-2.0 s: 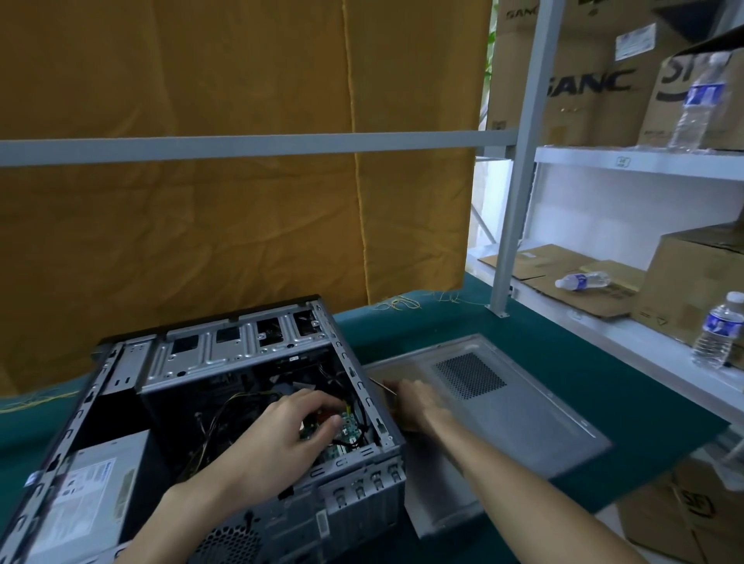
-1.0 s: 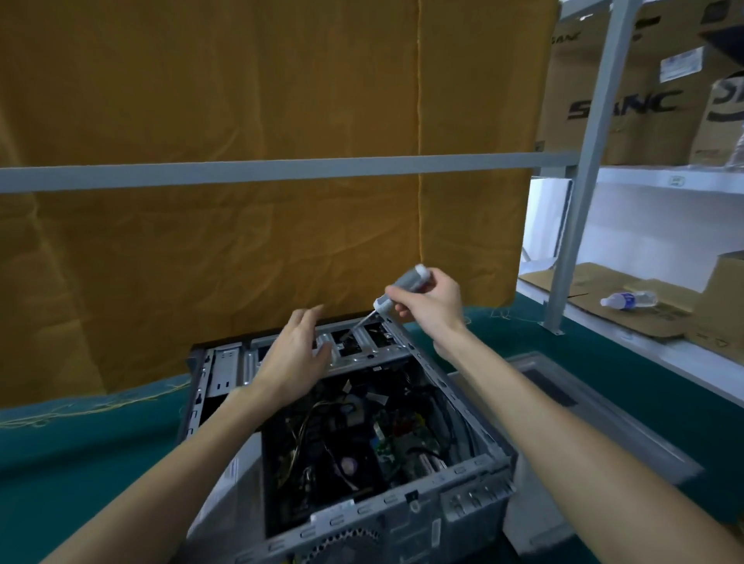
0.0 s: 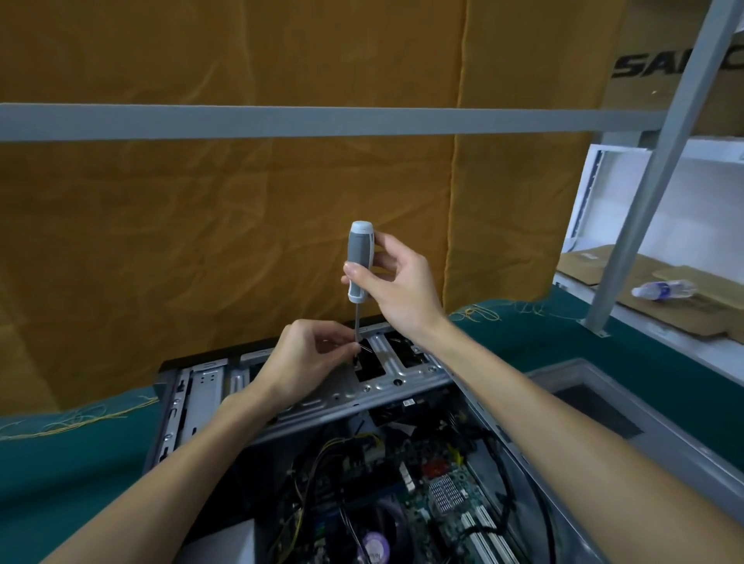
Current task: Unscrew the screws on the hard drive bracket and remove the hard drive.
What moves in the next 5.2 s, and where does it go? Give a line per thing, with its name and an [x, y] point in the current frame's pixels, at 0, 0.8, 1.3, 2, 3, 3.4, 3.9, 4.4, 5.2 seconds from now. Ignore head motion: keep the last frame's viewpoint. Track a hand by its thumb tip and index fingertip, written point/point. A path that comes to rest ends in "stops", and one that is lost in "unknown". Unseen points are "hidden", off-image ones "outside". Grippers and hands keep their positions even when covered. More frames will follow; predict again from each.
left hand: [359, 345]/[362, 343] [357, 339]/[370, 335] [365, 337]/[366, 337] [367, 341]/[356, 344] [362, 353]/[362, 349] [360, 363]/[360, 354] stops
right hand: [347, 266]/[358, 236] [316, 256]/[345, 268] [348, 235]/[333, 264] [351, 233]/[339, 257] [348, 238]/[335, 248] [357, 231]/[346, 259] [368, 225]/[329, 261] [354, 222]/[325, 258] [348, 228]/[329, 264]

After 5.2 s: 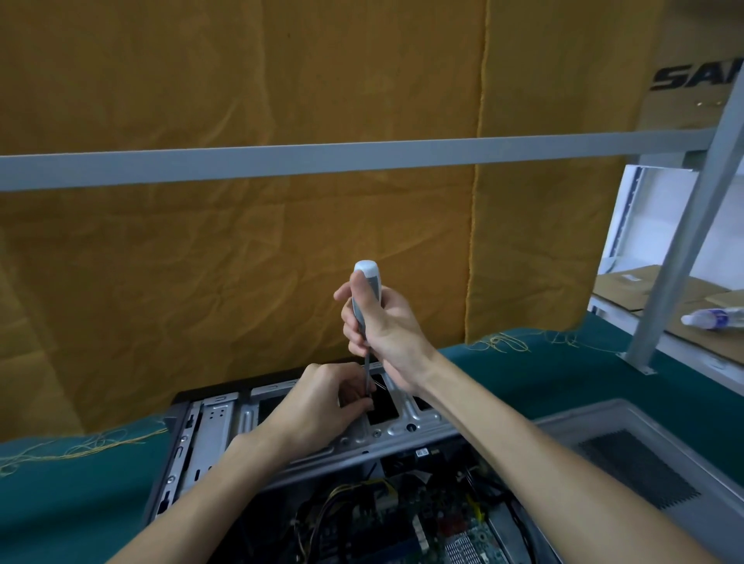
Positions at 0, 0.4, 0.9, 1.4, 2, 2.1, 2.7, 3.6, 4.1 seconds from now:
grey and white screwdriver: [367, 326] [429, 270] [407, 346] [498, 387] [514, 365] [531, 350] [445, 304] [442, 315] [433, 313]
small metal screw: [369, 397] [352, 338] [369, 355] [439, 389] [503, 420] hidden hidden hidden hidden
left hand: [372, 400]/[373, 395] [351, 339]/[359, 338] [367, 345]/[384, 339] [383, 391]/[390, 389] [378, 394]/[393, 395] [389, 392]/[403, 391] [399, 388]/[442, 359] [408, 394]/[434, 357] [437, 366]/[446, 363]
right hand: [354, 270]/[338, 302] [387, 277]/[399, 286] [377, 351]/[382, 354] [498, 399]/[497, 400] [487, 376]/[505, 378] [477, 318]/[493, 343] [451, 240]/[434, 290] [411, 251]/[426, 276] [409, 253]/[411, 276]

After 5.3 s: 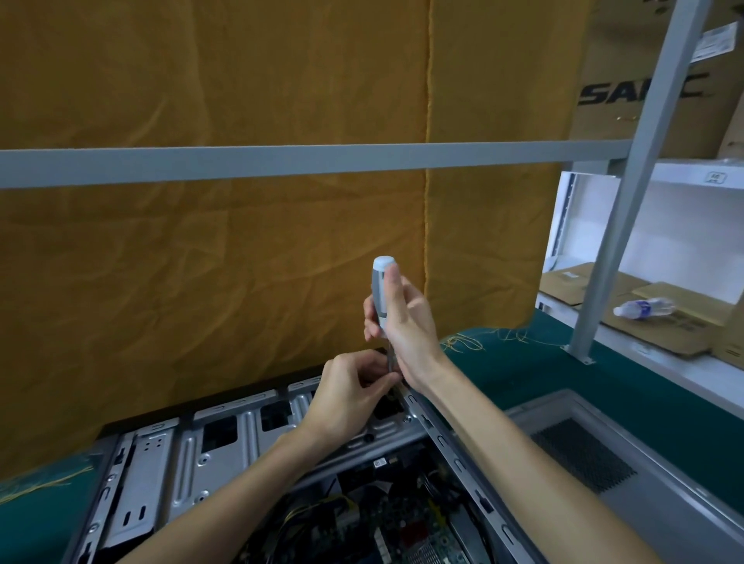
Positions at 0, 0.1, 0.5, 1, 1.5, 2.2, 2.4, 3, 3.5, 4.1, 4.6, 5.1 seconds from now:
grey and white screwdriver: [386, 319] [382, 320] [386, 319] [380, 314] [394, 315] [395, 315] [394, 315] [393, 313] [414, 339] [430, 353] [470, 371] [467, 398]
small metal screw: hidden hidden hidden hidden hidden [394, 388] [394, 387] [392, 386] [393, 377] [384, 345] [414, 375] [442, 404]
left hand: [399, 374]/[400, 376] [400, 373]/[391, 379] [400, 371]/[396, 375] [398, 374]/[400, 372] [396, 383]/[402, 378] [392, 390]/[392, 390] [393, 389]/[393, 389] [394, 387]/[394, 387] [392, 375]/[394, 382] [380, 339]/[392, 347] [381, 392]/[390, 382] [377, 390]/[381, 373]
right hand: [383, 261]/[366, 291] [376, 264]/[376, 287] [388, 261]/[390, 276] [383, 265]/[371, 273] [408, 255]/[383, 266] [412, 252]/[372, 278] [383, 255]/[375, 279] [413, 251]/[363, 299] [383, 349]/[408, 358] [382, 346]/[385, 344] [456, 383]/[464, 387] [470, 410]/[474, 407]

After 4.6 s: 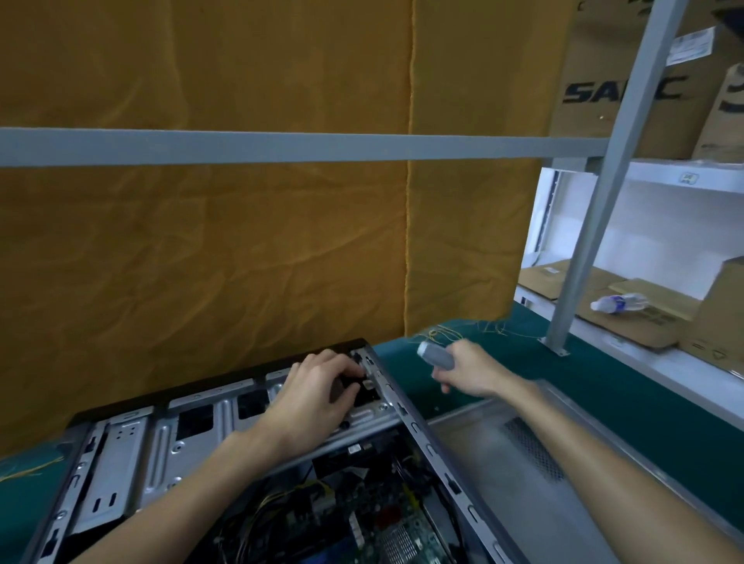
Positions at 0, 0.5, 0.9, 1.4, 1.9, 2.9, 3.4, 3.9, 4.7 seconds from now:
grey and white screwdriver: [448, 362] [445, 388] [389, 306] [307, 335] [305, 346] [298, 348] [299, 346] [296, 349] [304, 342]
small metal screw: [389, 365] [416, 393] [436, 414] hidden hidden hidden hidden hidden hidden
left hand: [358, 381]/[367, 372] [355, 380]/[359, 363] [330, 375]/[343, 366] [310, 411]/[321, 391] [310, 419]/[327, 404] [313, 413]/[327, 413] [322, 409]/[312, 413] [317, 405]/[326, 409] [318, 409]/[327, 401]
right hand: [434, 374]/[441, 377] [447, 400]/[451, 397] [369, 237]/[359, 279] [315, 258]/[290, 301] [308, 270]/[287, 308] [256, 292]/[281, 325] [288, 278]/[279, 313] [304, 276]/[267, 318] [294, 290]/[279, 304]

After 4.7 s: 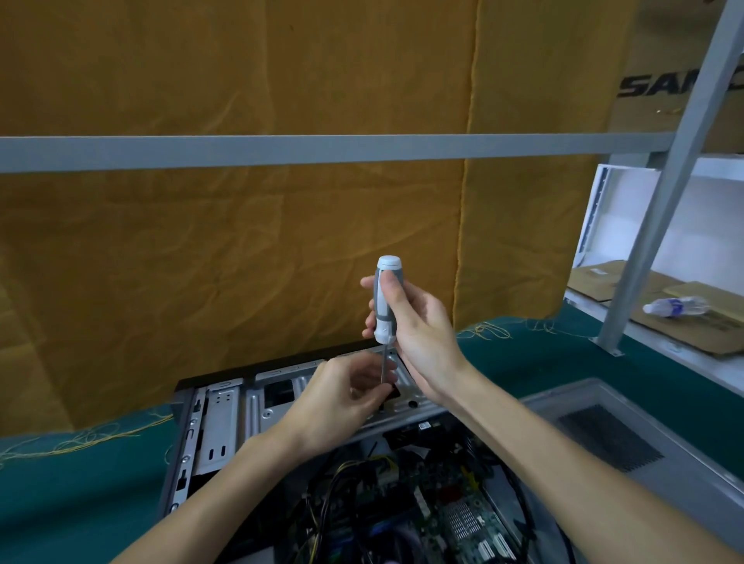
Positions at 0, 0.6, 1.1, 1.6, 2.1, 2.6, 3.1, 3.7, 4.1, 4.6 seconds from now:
grey and white screwdriver: [386, 322] [377, 323] [379, 325] [385, 323] [394, 329] [387, 328] [474, 265] [415, 329] [512, 365] [517, 384]
small metal screw: hidden hidden hidden [385, 405] [388, 409] [388, 405] [359, 334] [377, 336] hidden hidden
left hand: [391, 385]/[399, 379] [391, 386]/[386, 388] [390, 399]/[382, 400] [389, 405]/[386, 404] [387, 407]/[382, 407] [392, 406]/[379, 407] [365, 332]/[362, 353] [373, 326]/[395, 342] [374, 362]/[381, 372] [368, 362]/[379, 378]
right hand: [382, 275]/[361, 288] [366, 290]/[362, 299] [372, 290]/[356, 306] [396, 270]/[362, 301] [385, 268]/[372, 306] [408, 256]/[365, 310] [448, 213]/[451, 238] [392, 332]/[392, 333] [502, 372]/[504, 378] [510, 391]/[518, 397]

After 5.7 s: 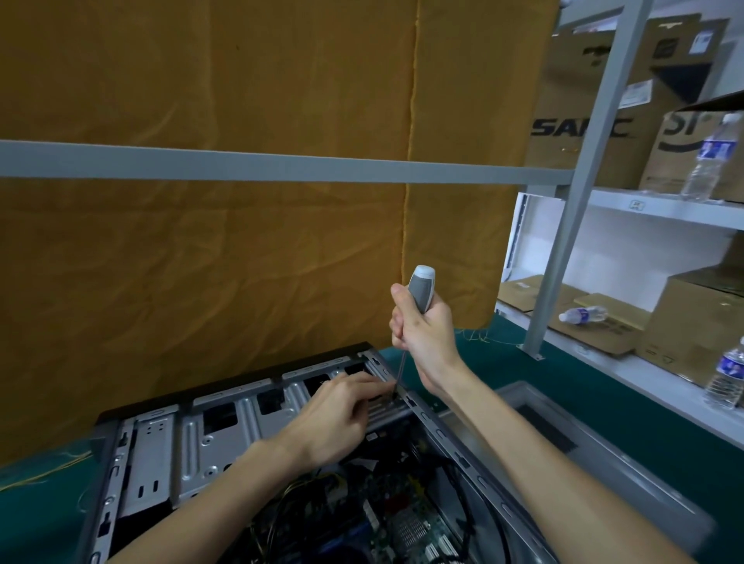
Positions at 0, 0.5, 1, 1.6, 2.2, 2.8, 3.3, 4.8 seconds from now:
grey and white screwdriver: [412, 321] [397, 327] [403, 331] [403, 325] [395, 324] [393, 324] [391, 326] [432, 303]
left hand: [359, 399]/[396, 378] [358, 401]/[392, 380] [361, 403]/[391, 389] [395, 377]/[409, 376] [397, 373]/[404, 374] [395, 373]/[406, 368] [403, 371]/[398, 372] [399, 389]/[400, 395]
right hand: [392, 288]/[402, 305] [381, 261]/[379, 273] [393, 261]/[396, 298] [421, 242]/[389, 271] [389, 260]/[382, 273] [399, 261]/[376, 284] [385, 266]/[379, 277] [402, 260]/[401, 276]

